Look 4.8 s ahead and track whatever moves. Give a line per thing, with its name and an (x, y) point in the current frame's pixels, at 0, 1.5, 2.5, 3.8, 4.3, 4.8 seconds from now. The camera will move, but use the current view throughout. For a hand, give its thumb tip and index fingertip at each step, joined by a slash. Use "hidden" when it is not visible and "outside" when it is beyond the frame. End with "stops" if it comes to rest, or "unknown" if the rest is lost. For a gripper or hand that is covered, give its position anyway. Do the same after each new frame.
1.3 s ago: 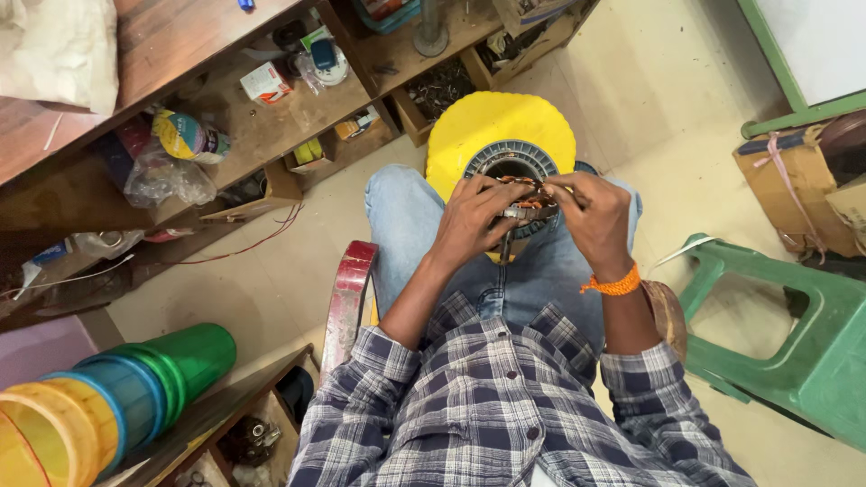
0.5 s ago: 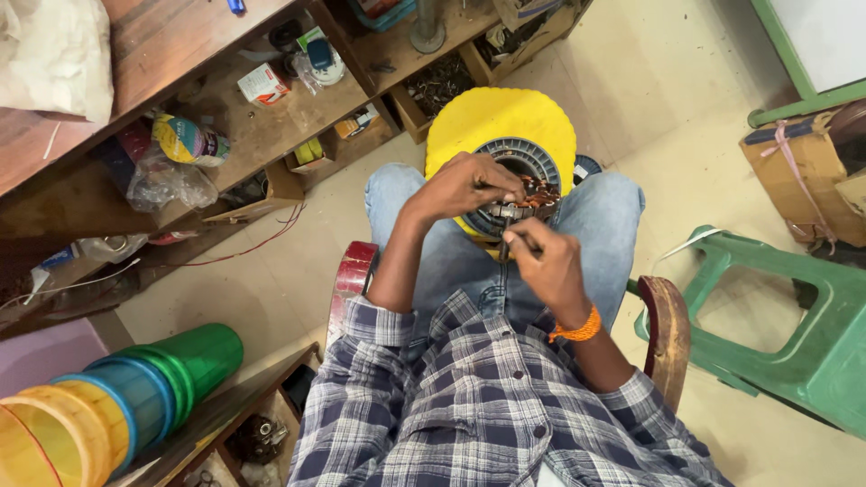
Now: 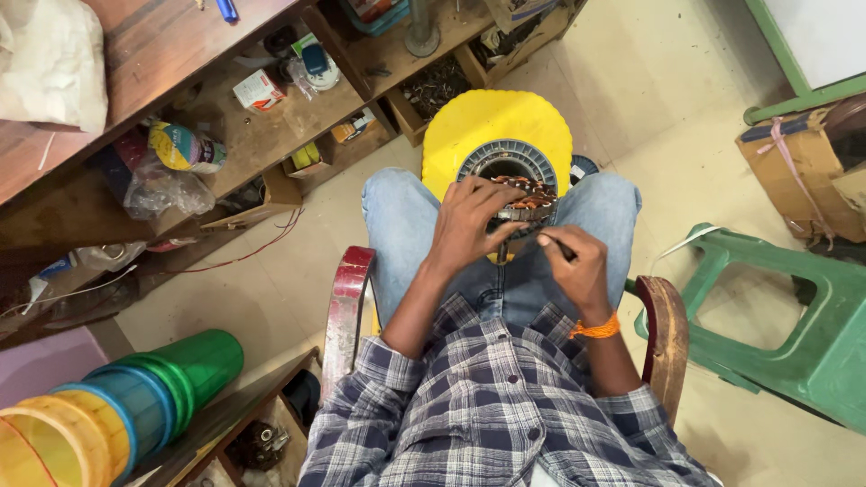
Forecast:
thin metal wire-winding tool: (563, 248) (519, 247) (548, 181) (578, 224) (548, 177) (523, 243)
left hand: (524, 227)/(520, 191) (506, 200)/(514, 194) (530, 196)/(519, 179) (513, 226)/(520, 190) (526, 192)/(522, 175) (495, 204)/(507, 197)
right hand: (543, 237)/(543, 230) (504, 241)/(507, 239) (532, 181)/(538, 175) (558, 216)/(561, 213) (530, 173)/(541, 168) (508, 233)/(514, 235)

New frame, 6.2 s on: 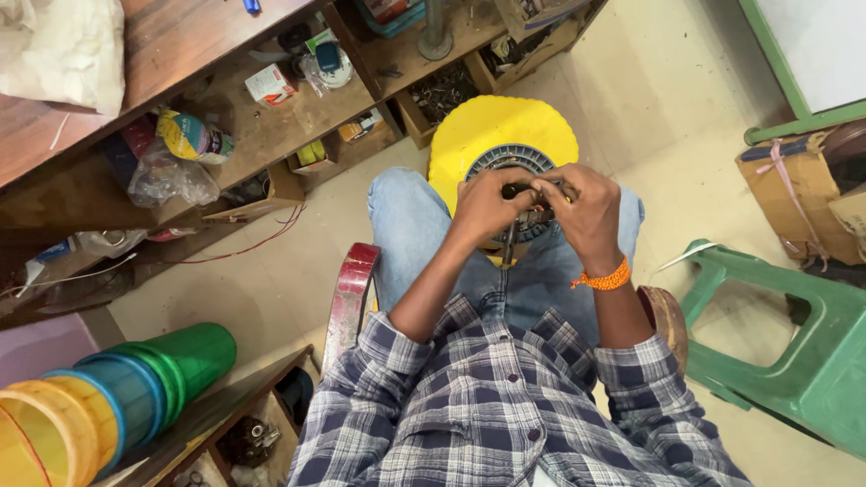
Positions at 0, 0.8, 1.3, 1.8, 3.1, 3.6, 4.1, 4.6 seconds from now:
thin metal wire-winding tool: (558, 188) (534, 252) (592, 238) (554, 185) (577, 255) (557, 197) (538, 243) (542, 253)
left hand: (539, 193)/(537, 184) (516, 234)/(525, 198) (522, 231)/(533, 200) (533, 197)/(532, 180) (530, 235)/(529, 202) (536, 226)/(527, 191) (504, 210)/(514, 203) (519, 235)/(522, 198)
right hand: (539, 183)/(549, 177) (518, 242)/(520, 239) (570, 227)/(570, 222) (533, 181)/(541, 176) (558, 244)/(559, 236) (536, 189)/(542, 183) (521, 233)/(526, 229) (531, 242)/(527, 235)

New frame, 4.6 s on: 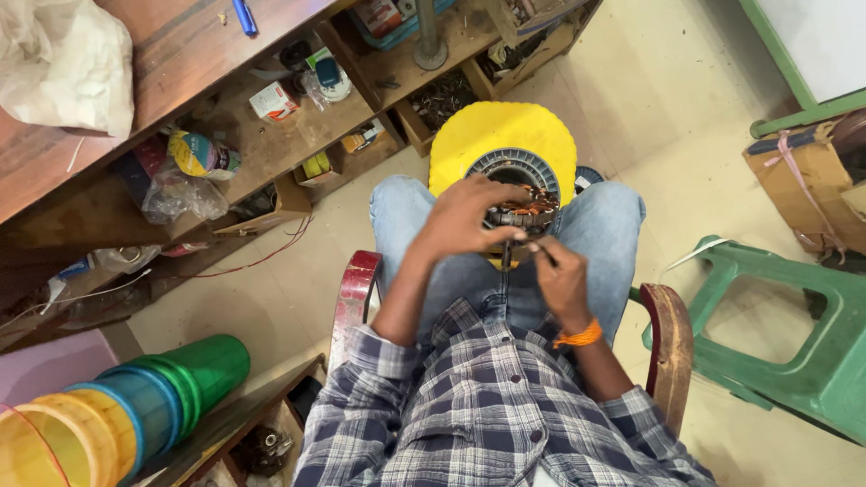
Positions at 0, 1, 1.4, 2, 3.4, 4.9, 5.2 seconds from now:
thin metal wire-winding tool: (545, 254) (559, 198) (527, 251) (586, 248) (534, 262) (543, 240) (522, 256)
left hand: (520, 237)/(522, 201) (536, 200)/(541, 191) (508, 212)/(515, 204) (520, 229)/(517, 205) (510, 233)/(511, 212) (507, 215)/(514, 207) (511, 214)/(516, 204)
right hand: (533, 244)/(530, 237) (540, 191)/(550, 190) (514, 241)/(515, 235) (564, 236)/(564, 232) (519, 250)/(519, 247) (523, 231)/(527, 224) (507, 245)/(506, 240)

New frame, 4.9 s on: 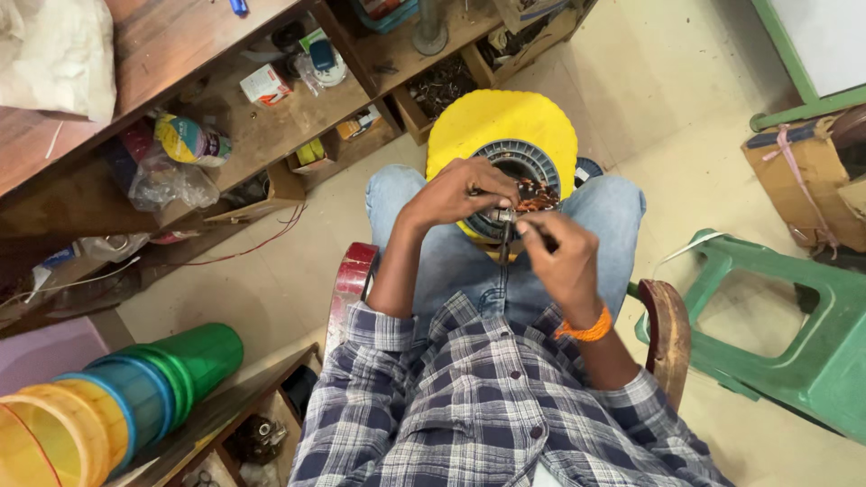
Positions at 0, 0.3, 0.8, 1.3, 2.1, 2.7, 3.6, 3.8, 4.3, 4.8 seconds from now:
thin metal wire-winding tool: (543, 234) (520, 249) (591, 230) (556, 185) (525, 242) (578, 239) (556, 193) (548, 222) (542, 246) (568, 197)
left hand: (506, 207)/(513, 199) (511, 207)/(515, 196) (524, 226)/(523, 199) (536, 199)/(525, 182) (503, 202)/(509, 194) (519, 226)/(515, 193) (517, 190)/(524, 182) (501, 201)/(510, 192) (518, 233)/(506, 199) (517, 221)/(512, 194)
right hand: (522, 224)/(526, 217) (505, 238)/(504, 232) (568, 219)/(571, 213) (534, 179)/(543, 175) (507, 234)/(513, 231) (555, 231)/(558, 222) (532, 190)/(541, 184) (524, 217)/(530, 211) (526, 234)/(525, 230) (547, 195)/(550, 187)

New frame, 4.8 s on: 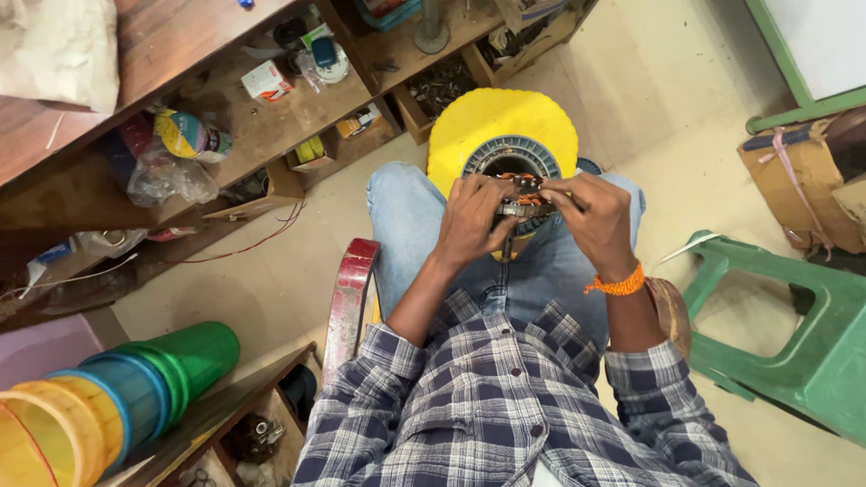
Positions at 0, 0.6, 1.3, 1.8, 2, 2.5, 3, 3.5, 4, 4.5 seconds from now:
thin metal wire-winding tool: (568, 195) (557, 178) (525, 242) (583, 248) (586, 218) (559, 177) (530, 241) (587, 250) (566, 196) (563, 177)
left hand: (517, 219)/(512, 192) (537, 194)/(529, 184) (505, 201)/(514, 192) (526, 224)/(525, 195) (524, 222)/(524, 196) (536, 190)/(533, 172) (504, 200)/(515, 194) (529, 226)/(518, 194) (527, 221)/(515, 193) (534, 223)/(515, 191)
right hand: (547, 193)/(550, 185) (537, 174)/(547, 171) (509, 233)/(513, 230) (560, 238)/(560, 232) (562, 211)/(565, 203) (536, 175)/(548, 170) (512, 233)/(517, 232) (567, 240)/(570, 237) (545, 190)/(552, 187) (540, 170)/(547, 169)

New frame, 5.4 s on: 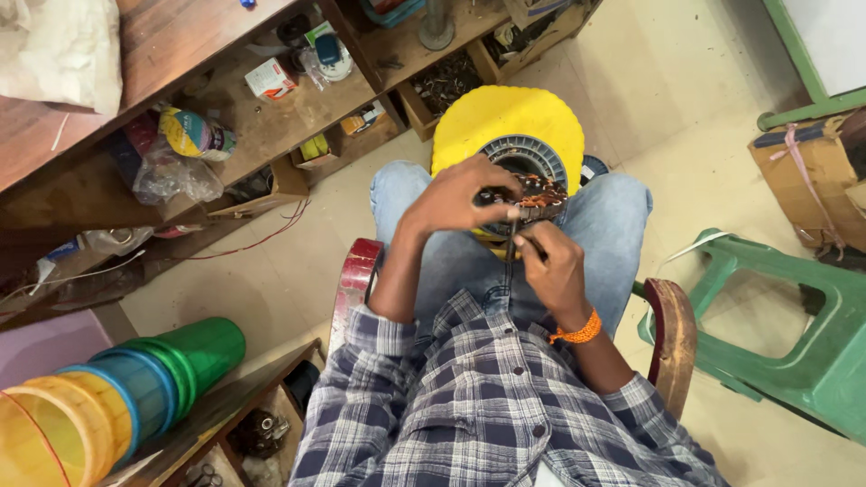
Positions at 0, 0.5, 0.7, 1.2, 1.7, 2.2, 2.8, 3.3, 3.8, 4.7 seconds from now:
thin metal wire-winding tool: (534, 246) (583, 232) (577, 195) (563, 178) (531, 241) (597, 250) (565, 202) (566, 168) (556, 208) (604, 238)
left hand: (513, 217)/(516, 194) (531, 224)/(519, 191) (535, 222)/(523, 188) (541, 187)/(538, 176) (510, 200)/(522, 191) (529, 223)/(528, 192) (527, 223)/(526, 189) (539, 227)/(529, 190) (518, 197)/(527, 189) (532, 226)/(523, 189)
right hand: (519, 239)/(524, 238) (564, 220)/(566, 216) (557, 188)/(561, 183) (542, 173)/(551, 169) (513, 233)/(519, 230) (575, 237)/(577, 234) (543, 194)/(547, 190) (545, 165)/(553, 165) (535, 200)/(544, 198) (582, 223)/(582, 218)

